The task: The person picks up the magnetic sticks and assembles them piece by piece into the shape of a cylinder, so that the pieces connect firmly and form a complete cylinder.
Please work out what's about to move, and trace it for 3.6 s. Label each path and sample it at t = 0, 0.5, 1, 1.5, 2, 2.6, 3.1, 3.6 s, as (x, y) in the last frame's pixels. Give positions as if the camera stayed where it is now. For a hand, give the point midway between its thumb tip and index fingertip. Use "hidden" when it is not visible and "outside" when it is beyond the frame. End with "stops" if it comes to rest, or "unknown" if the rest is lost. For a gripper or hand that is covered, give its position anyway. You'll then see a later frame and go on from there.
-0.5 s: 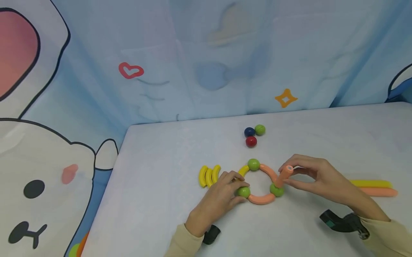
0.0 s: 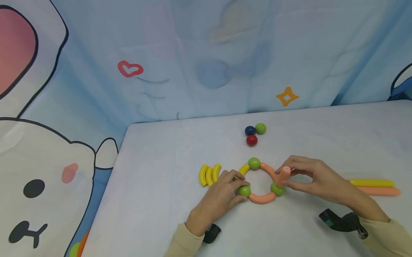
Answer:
straight peach magnetic stick: (283, 177) (291, 182) (287, 181) stops
straight peach magnetic stick: (379, 191) (379, 191) (379, 191) (379, 191) (376, 193) (352, 191) (267, 147) (258, 153)
right hand: (289, 180) (289, 188) (287, 189) (291, 189) (368, 191) (354, 189) (279, 149) (268, 153)

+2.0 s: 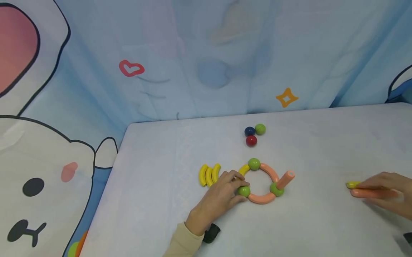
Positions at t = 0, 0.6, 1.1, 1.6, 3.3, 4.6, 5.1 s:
straight peach magnetic stick: (374, 193) (350, 192) (267, 147) (257, 153) stops
straight yellow magnetic stick: (353, 185) (353, 185) (353, 185) (353, 185) hidden (251, 188) (248, 186)
right hand: (366, 192) (352, 190) (278, 149) (267, 154) unknown

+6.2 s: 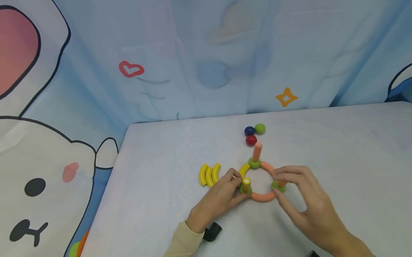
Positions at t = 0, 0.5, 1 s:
right hand: (282, 180) (291, 132) (267, 130)

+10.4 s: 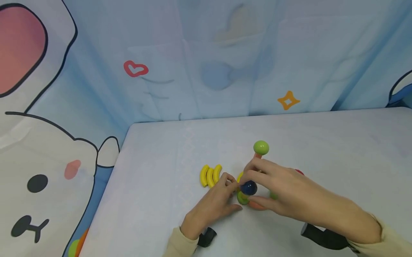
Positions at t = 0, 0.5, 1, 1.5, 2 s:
curved yellow magnetic stick: (216, 173) (216, 173) (218, 172) (223, 164) (231, 162)
left hand: (254, 194) (233, 169) (228, 171) (235, 163) (245, 158)
right hand: (255, 193) (279, 171) (292, 158) (294, 157) (285, 150)

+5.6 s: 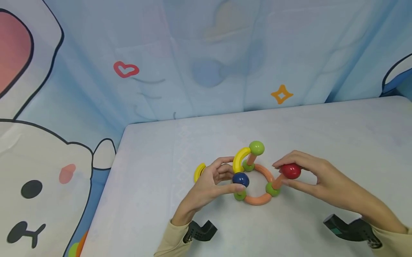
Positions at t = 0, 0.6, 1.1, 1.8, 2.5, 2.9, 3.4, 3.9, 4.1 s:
curved yellow magnetic stick: (204, 171) hidden hidden (207, 175) (214, 157) (241, 169) (249, 162) (281, 143) (287, 137)
left hand: (250, 170) (250, 169) (237, 162) (220, 174) (232, 157) (262, 170) (257, 163) (248, 165) (249, 173)
right hand: (287, 175) (281, 177) (280, 175) (291, 174) (293, 158) (256, 165) (265, 165) (289, 142) (296, 134)

